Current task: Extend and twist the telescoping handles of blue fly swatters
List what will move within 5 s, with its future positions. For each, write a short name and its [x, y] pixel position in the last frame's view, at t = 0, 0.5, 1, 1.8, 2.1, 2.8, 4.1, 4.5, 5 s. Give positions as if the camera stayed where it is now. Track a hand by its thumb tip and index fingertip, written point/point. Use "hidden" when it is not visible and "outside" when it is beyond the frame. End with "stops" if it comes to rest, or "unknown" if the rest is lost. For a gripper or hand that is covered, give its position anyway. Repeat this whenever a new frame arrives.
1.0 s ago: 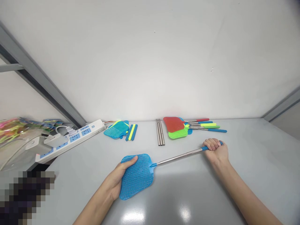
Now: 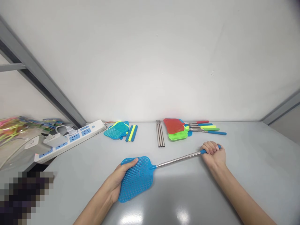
right hand: [216, 146]/[218, 150] [214, 146]/[217, 151] [213, 147]/[214, 152] [212, 148]/[214, 153] [212, 149]/[214, 153] [211, 149]/[213, 154] [209, 149]/[211, 154] stops

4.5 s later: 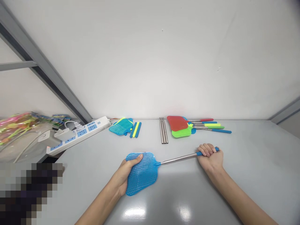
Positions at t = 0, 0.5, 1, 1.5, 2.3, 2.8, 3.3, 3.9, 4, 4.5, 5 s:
blue fly swatter with telescoping handle: [150, 169] [150, 169] [151, 170] [152, 170] [153, 171] [153, 170] [154, 170] [155, 169] [157, 170] [159, 168] [158, 164]
left hand: [144, 156]/[146, 157] [144, 156]/[146, 157] [145, 156]/[146, 157] [146, 156]/[148, 157] [147, 157]/[149, 159] [147, 156]/[149, 158] [147, 157]/[149, 158] [147, 156]/[152, 157] [148, 157]/[153, 158] [149, 156]/[155, 157] [147, 155]/[153, 155]
right hand: [213, 147]/[215, 153] [212, 148]/[214, 153] [211, 149]/[214, 154] [212, 150]/[214, 154] [213, 150]/[215, 154] [212, 149]/[214, 152] [211, 147]/[214, 151] [212, 142]/[217, 146] [213, 141]/[218, 147] [213, 143]/[220, 146] [212, 144]/[218, 147]

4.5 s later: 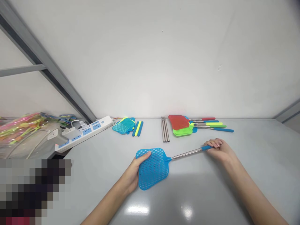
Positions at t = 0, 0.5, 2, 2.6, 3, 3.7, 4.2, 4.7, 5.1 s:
blue fly swatter with telescoping handle: [160, 165] [159, 162] [156, 165] [157, 165] [156, 165] [157, 165] [154, 159] stops
left hand: [151, 154]/[156, 155] [149, 153]/[155, 153] [149, 154]/[152, 155] [149, 155]/[153, 155] [149, 154]/[153, 155] [149, 154]/[154, 155] [146, 149]/[151, 150] stops
right hand: [214, 141]/[221, 145] [213, 143]/[220, 145] [212, 142]/[217, 150] [211, 142]/[216, 151] [210, 143]/[215, 152] [210, 145]/[214, 152] [208, 146]/[212, 149] stops

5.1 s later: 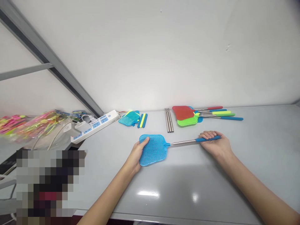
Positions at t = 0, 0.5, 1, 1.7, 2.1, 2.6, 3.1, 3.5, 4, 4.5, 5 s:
blue fly swatter with telescoping handle: [159, 148] [161, 151] [161, 152] [162, 152] [162, 152] [159, 149] [156, 144] [155, 138] [154, 137] [155, 136] [158, 136]
left hand: [151, 138]/[155, 140] [153, 141]/[156, 142] [154, 142]/[156, 142] [154, 142]/[157, 142] [154, 142]/[156, 143] [150, 139]/[155, 140] [143, 136]/[147, 135] [144, 137]/[146, 132] [145, 137]/[145, 130] [146, 137]/[146, 130] [147, 137]/[150, 132]
right hand: [214, 134]/[217, 137] [216, 135]/[217, 141] [216, 135]/[217, 142] [213, 135]/[214, 142] [211, 135]/[212, 142] [213, 128]/[211, 135] [197, 130]/[198, 131] [198, 128]/[199, 130] [198, 128]/[194, 128] [199, 126]/[196, 127] [191, 129]/[187, 129]

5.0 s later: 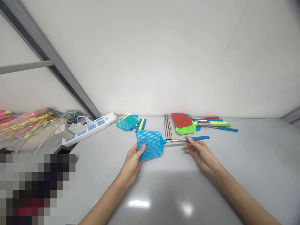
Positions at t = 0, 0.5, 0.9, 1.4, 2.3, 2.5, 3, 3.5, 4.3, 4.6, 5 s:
blue fly swatter with telescoping handle: [157, 144] [182, 130] [185, 119] [184, 122] [190, 122] stops
blue mesh swatter head: [127, 122] [127, 122] [127, 122] [127, 122] [127, 122] [127, 122] [127, 122] [127, 121] [144, 137] [149, 164] [146, 170]
telescoping metal rod: [170, 127] [170, 127] [170, 127] [170, 127] [170, 127] [170, 127] [170, 127] [171, 127] [173, 131] [175, 133] [178, 130]
left hand: [146, 145]/[149, 138] [146, 147]/[152, 145] [150, 149]/[156, 151] [151, 149]/[156, 152] [152, 149]/[156, 152] [152, 148]/[155, 151] [142, 142]/[144, 137] [132, 130]/[133, 124] [134, 129]/[136, 126] [150, 142]/[152, 146] [156, 148]/[154, 156]
right hand: [190, 138]/[186, 138] [214, 127]/[214, 125] [218, 117]/[219, 116] [212, 116]/[215, 117] [218, 117]/[219, 114] [208, 116]/[203, 113] [174, 137]/[169, 134] [175, 135]/[172, 134] [179, 142]/[179, 139] [184, 142]/[185, 143] [191, 134]/[190, 140]

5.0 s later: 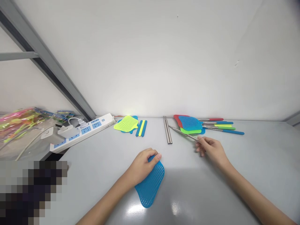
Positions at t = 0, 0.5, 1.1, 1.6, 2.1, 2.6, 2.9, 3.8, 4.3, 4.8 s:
blue mesh swatter head: [150, 181] [151, 184] [153, 183] [155, 182] [155, 183] [152, 184] [148, 183] [143, 180] [143, 174] [140, 173]
telescoping metal rod: [184, 134] [179, 133] [181, 149] [182, 148] [183, 149] [184, 150] [183, 150] [180, 152] [181, 152] [178, 151]
left hand: [161, 154]/[158, 164] [162, 160]/[159, 167] [166, 163]/[162, 166] [166, 161]/[166, 165] [166, 162]/[167, 164] [167, 164]/[168, 167] [166, 162]/[164, 168] [164, 164]/[161, 169] [166, 166]/[164, 168] [162, 161]/[160, 165]

